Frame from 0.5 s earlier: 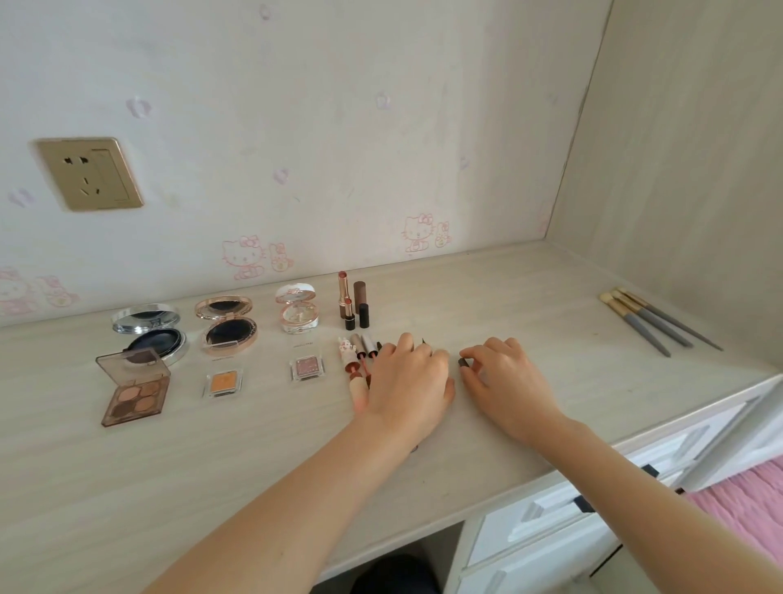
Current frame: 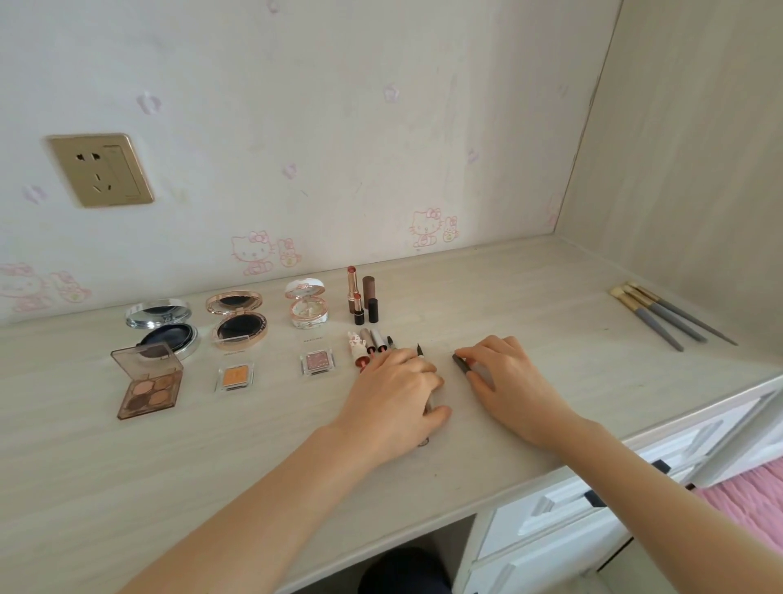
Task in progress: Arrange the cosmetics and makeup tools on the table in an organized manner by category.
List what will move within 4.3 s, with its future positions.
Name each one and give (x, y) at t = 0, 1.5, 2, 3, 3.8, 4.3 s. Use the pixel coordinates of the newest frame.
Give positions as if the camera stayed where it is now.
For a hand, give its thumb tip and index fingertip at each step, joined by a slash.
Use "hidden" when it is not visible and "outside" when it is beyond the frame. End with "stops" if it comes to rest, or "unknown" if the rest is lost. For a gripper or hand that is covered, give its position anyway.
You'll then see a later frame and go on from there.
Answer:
pair of thick gray-handled makeup brushes: (648, 318) (648, 318) (648, 318) (651, 314) (616, 319) (581, 303)
bunch of thin gray-handled makeup brushes: (675, 312) (675, 312) (675, 312) (678, 326) (678, 326) (658, 321)
white eyeliner pen: (427, 392) (416, 366) stops
small gray pen cap: (461, 364) (425, 363) stops
left hand: (456, 399)/(448, 371) (542, 340)/(547, 342) (666, 334)/(657, 311) (600, 306)/(614, 309) (624, 309)/(607, 302) (587, 305)/(580, 299)
right hand: (473, 368)/(456, 351) (598, 332)/(589, 318) (698, 305)/(689, 312) (672, 336)/(690, 338) (673, 320)/(696, 332) (660, 308)/(667, 314)

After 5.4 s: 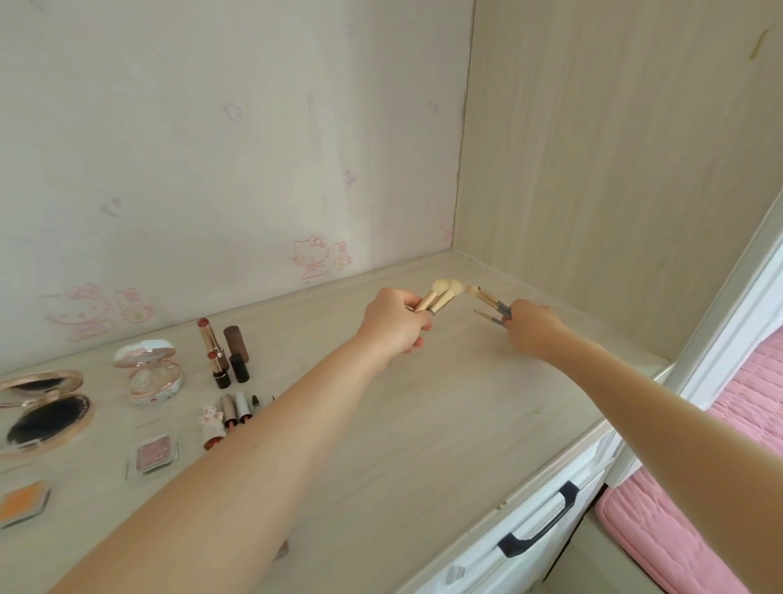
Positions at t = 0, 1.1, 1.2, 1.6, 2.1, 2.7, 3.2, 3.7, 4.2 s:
pair of thick gray-handled makeup brushes: (420, 306) outside outside outside outside outside outside outside outside
bunch of thin gray-handled makeup brushes: (503, 311) outside outside outside outside (87, 573) (50, 554) outside outside
left hand: (423, 314)/(430, 313) outside outside outside outside outside outside outside outside
right hand: (513, 320)/(517, 320) (103, 565)/(84, 587) (85, 571)/outside (73, 586)/outside (96, 589)/outside (115, 547)/(108, 558) (90, 540)/(80, 548) outside (11, 578)/(12, 568)

